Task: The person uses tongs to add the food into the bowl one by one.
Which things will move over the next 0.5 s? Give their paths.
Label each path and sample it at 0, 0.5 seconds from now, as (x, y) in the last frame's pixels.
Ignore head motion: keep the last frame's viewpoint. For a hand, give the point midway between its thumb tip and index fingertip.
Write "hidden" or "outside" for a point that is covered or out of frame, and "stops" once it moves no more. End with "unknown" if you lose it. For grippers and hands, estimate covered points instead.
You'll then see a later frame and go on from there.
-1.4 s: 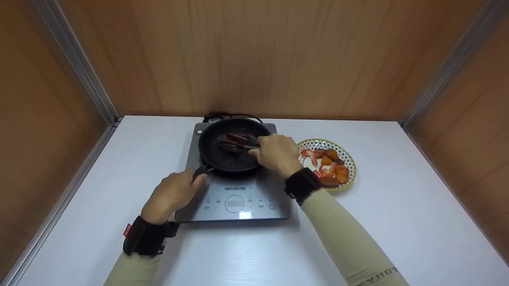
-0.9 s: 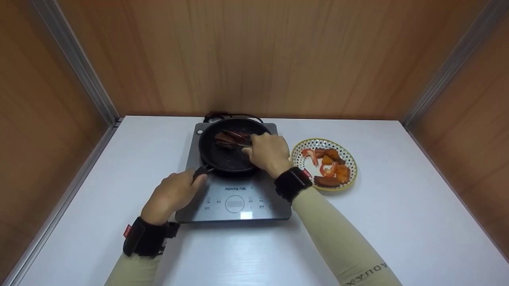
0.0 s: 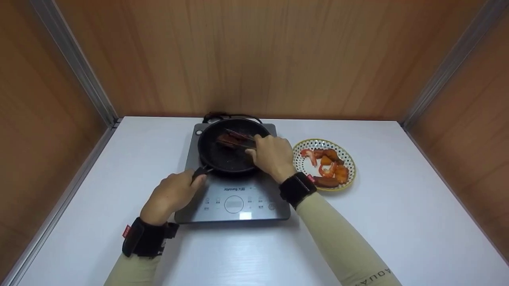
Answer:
metal tongs: (246, 141) (261, 136)
right hand: (250, 148) (270, 145)

